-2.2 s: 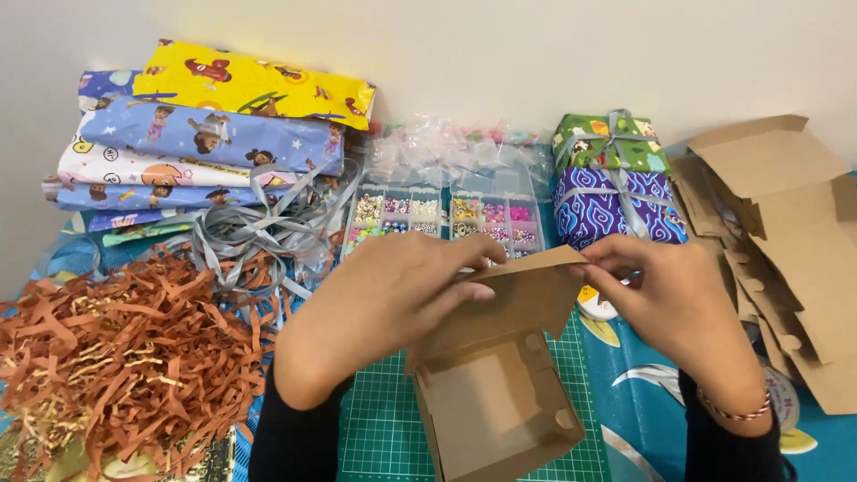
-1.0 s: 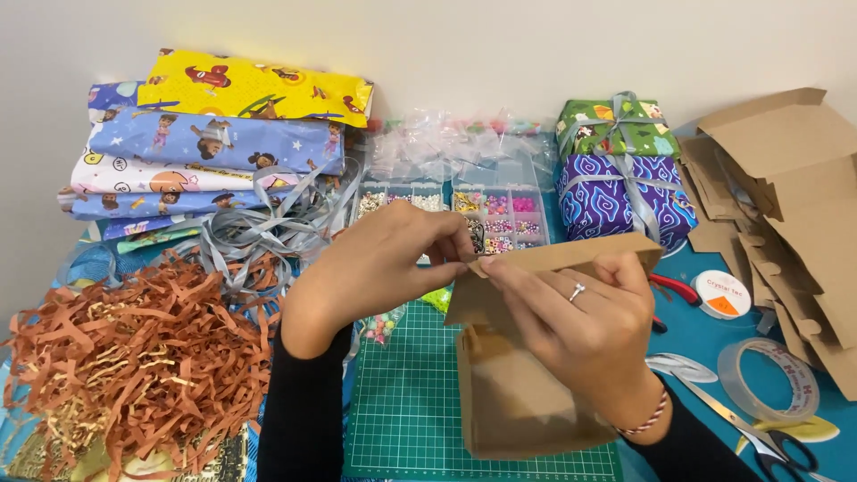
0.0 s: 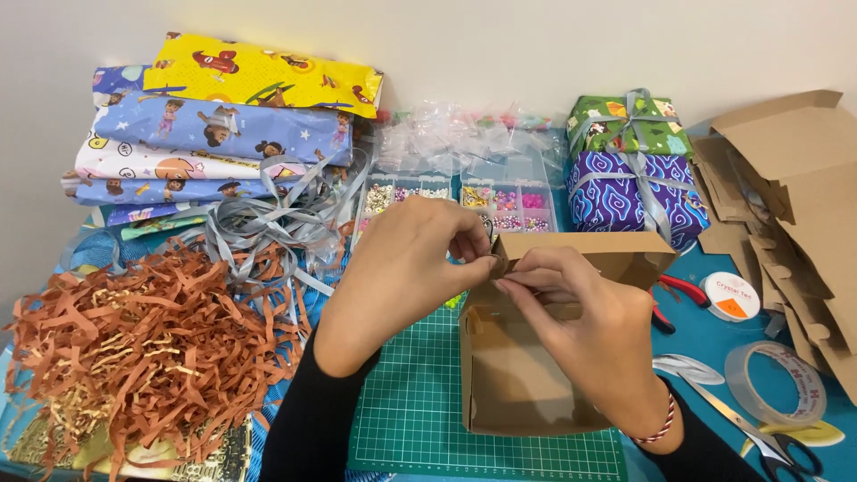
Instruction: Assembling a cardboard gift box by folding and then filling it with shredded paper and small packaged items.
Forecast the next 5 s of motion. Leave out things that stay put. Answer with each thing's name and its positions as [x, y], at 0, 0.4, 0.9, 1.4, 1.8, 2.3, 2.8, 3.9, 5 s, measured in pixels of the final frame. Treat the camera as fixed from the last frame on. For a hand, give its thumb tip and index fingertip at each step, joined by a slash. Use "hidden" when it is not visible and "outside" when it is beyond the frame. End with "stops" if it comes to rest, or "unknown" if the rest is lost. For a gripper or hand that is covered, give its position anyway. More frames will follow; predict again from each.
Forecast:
brown cardboard gift box: [538, 341] [538, 338] [544, 337] [546, 338] [553, 337] [554, 339] [557, 340] [554, 331] [555, 328]
left hand: [492, 263]/[476, 270] [484, 257]/[476, 269] [484, 255]/[474, 263] [486, 241]/[474, 256] [509, 260]/[480, 269] [499, 255]/[492, 263] [505, 254]/[501, 265] [513, 248]/[506, 258] [523, 241]/[514, 248]
right hand: [506, 286]/[527, 267] [535, 271]/[537, 265] [521, 267]/[522, 265] [520, 261]/[522, 259] [515, 262]/[521, 260] [518, 272]/[518, 272] [534, 268]/[530, 271] [532, 255]/[531, 254] [540, 252]/[537, 246]

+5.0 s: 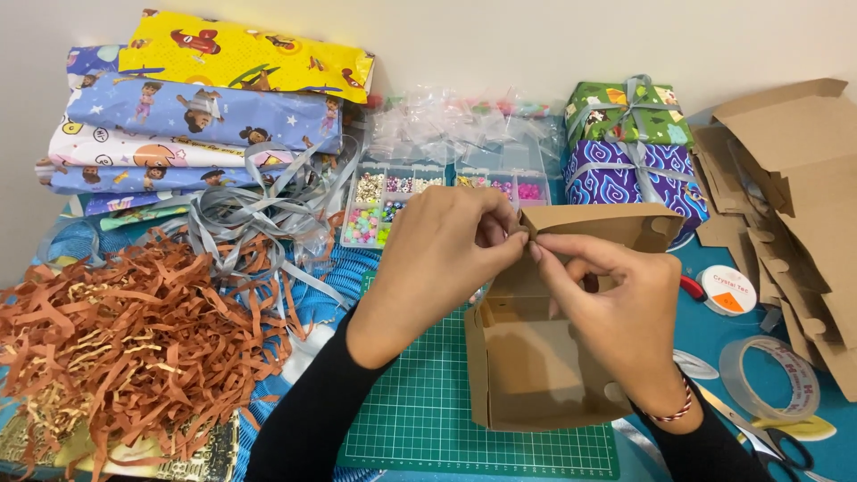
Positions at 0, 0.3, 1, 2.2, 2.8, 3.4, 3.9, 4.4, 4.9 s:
brown cardboard gift box: [552, 328] [546, 320] [548, 318] [551, 324] [549, 330] [527, 313] [519, 312] [490, 320] [505, 308]
left hand: [519, 237]/[510, 243] [510, 223]/[495, 234] [514, 232]/[497, 239] [532, 229]/[535, 208] [506, 245]/[517, 239] [449, 227]/[490, 205] [437, 240]/[478, 209] [410, 237]/[449, 202] [424, 247]/[455, 230]
right hand: [537, 248]/[534, 241] [533, 236]/[527, 235] [519, 241]/[519, 234] [525, 239]/[517, 242] [527, 235]/[519, 233] [619, 244]/[661, 223] [627, 240]/[603, 211] [498, 311]/[513, 318] [449, 330]/[457, 322]

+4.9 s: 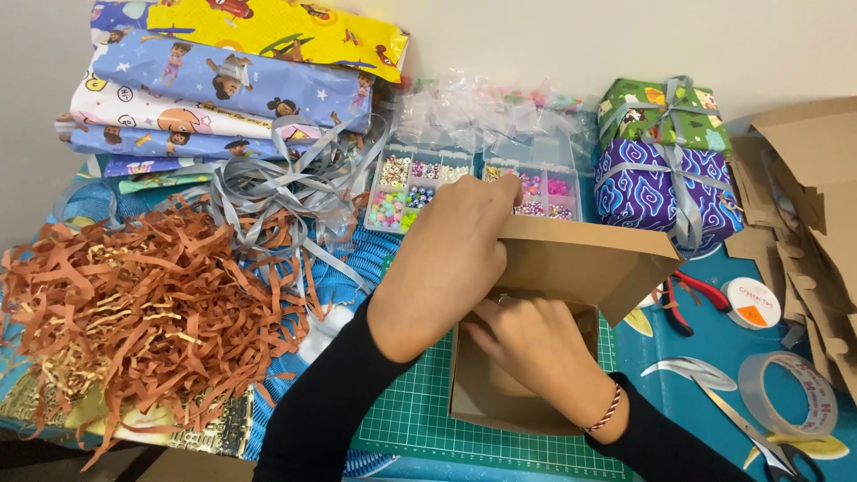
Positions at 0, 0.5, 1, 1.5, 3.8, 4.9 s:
brown cardboard gift box: [538, 305] [536, 305] [532, 303] [541, 303] hidden [503, 405]
left hand: [465, 236]/[498, 221] [462, 239]/[489, 231] [458, 234]/[484, 223] [458, 237]/[473, 235] unknown
right hand: [473, 322]/[482, 315] [470, 319]/[485, 331] [476, 322]/[470, 329] [482, 332]/[481, 335] [228, 347]/[205, 356] unknown

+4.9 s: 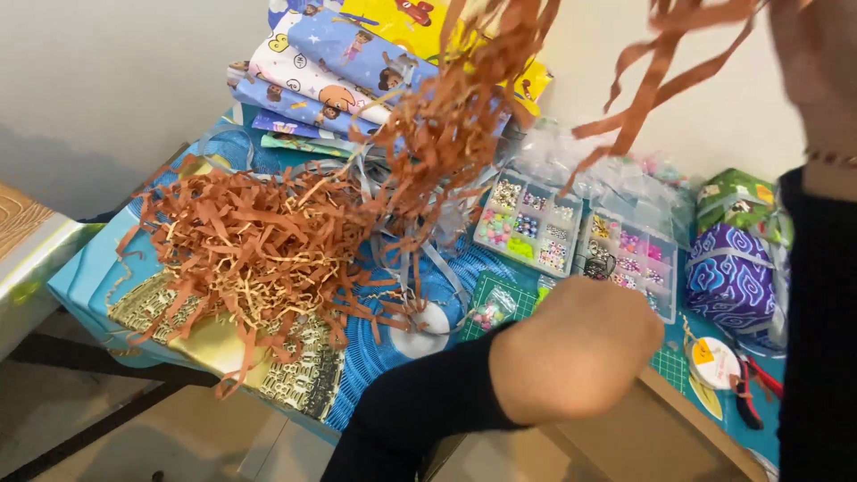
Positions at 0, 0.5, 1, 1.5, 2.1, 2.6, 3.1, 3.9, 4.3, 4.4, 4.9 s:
brown cardboard gift box: [623, 442] [563, 355] [565, 341] [579, 339] [581, 337] [584, 342] stops
bunch of orange shredded paper: hidden hidden [760, 368] [533, 382] [546, 386] [549, 394] [556, 385] [555, 402] [559, 402] stops
left hand: [602, 348]/[608, 371] [532, 249]/[549, 251] [524, 238]/[532, 246] [517, 232]/[529, 247] [522, 231]/[538, 251] [524, 230]/[542, 249] [527, 235]/[546, 250] [527, 230]/[543, 245] stops

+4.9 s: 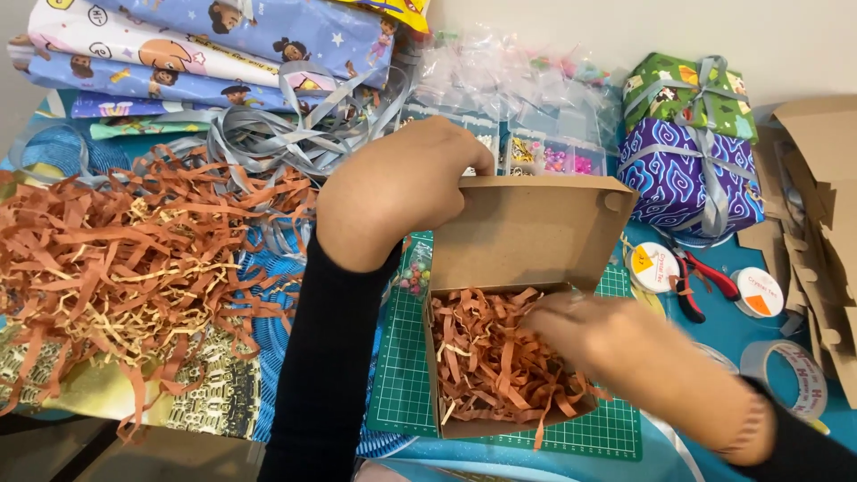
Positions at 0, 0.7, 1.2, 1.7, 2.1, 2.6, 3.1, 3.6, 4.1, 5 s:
brown cardboard gift box: [512, 292] [508, 294] [509, 294] [501, 303] [485, 294] [433, 273] [435, 272] [495, 281] [487, 281] [471, 284]
bunch of orange shredded paper: [503, 356] [490, 359] [488, 359] [493, 369] [483, 357] [446, 335] [446, 336] [494, 363] [480, 361] [480, 350]
small bag of pale pastel beads: hidden hidden hidden hidden hidden [523, 251] [532, 236] [459, 305] [436, 310] [429, 312]
left hand: [426, 184]/[443, 190] [435, 185]/[476, 192] [435, 183]/[477, 197] [440, 199]/[453, 210] [386, 199]/[417, 211] [348, 188]/[343, 201] [361, 184]/[366, 188] [387, 191]/[410, 198] [385, 190]/[409, 195] [367, 186]/[404, 195]
right hand: [562, 342]/[529, 325] [493, 380]/[484, 370] [504, 427]/[480, 415] [755, 187]/[710, 260] [582, 215]/[551, 203] [534, 253]/[526, 233] [535, 249]/[561, 248] [477, 323]/[500, 338] [467, 329]/[446, 318] [568, 297]/[554, 319]

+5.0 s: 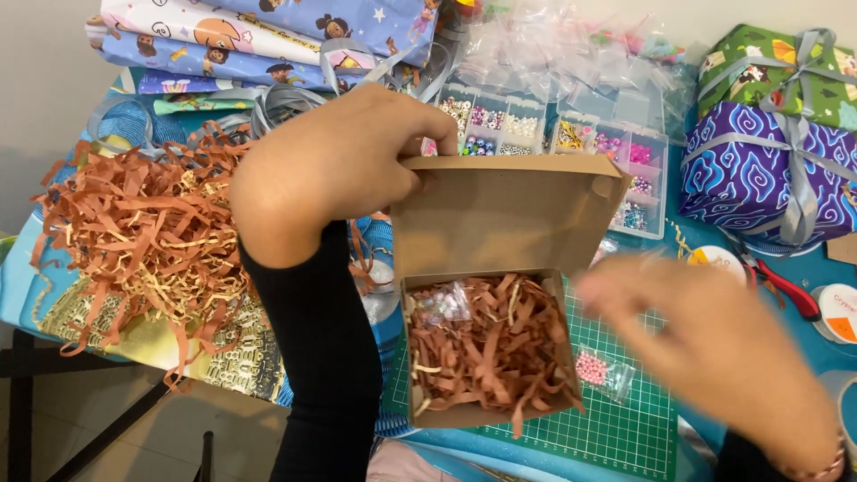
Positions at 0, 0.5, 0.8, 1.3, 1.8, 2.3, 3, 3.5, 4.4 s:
brown cardboard gift box: [487, 278] [430, 269] [437, 269] [461, 278] [453, 276] [409, 266] [425, 271] [432, 265] [454, 271]
bunch of orange shredded paper: [490, 348] [452, 333] [459, 332] [457, 356] [459, 351] [436, 331] [448, 339] [448, 337] [459, 347]
small bag of pale pastel beads: [441, 304] [404, 299] [410, 298] [422, 308] [416, 304] [392, 298] [403, 302] [405, 298] [416, 305]
small bag of neon green beads: hidden [516, 235] [554, 223] [482, 305] [476, 312] [452, 289] [464, 298] [466, 297] [481, 313]
small bag of multicolored beads: hidden hidden hidden hidden hidden hidden hidden [571, 237] [419, 362]
left hand: [386, 170]/[424, 181] [336, 186]/[337, 189] [349, 183]/[346, 187] [388, 178]/[404, 170] [371, 184]/[391, 173] [305, 193]/[309, 183] [329, 187]/[337, 186] [354, 174]/[361, 172] [378, 169]/[399, 167]
right hand: [592, 303]/[577, 324] [519, 247]/[509, 218] [548, 234]/[535, 217] [501, 328]/[487, 305] [535, 320]/[511, 310] [477, 270]/[451, 250] [493, 275]/[483, 261] [592, 241]/[579, 230] [561, 291]/[579, 315]

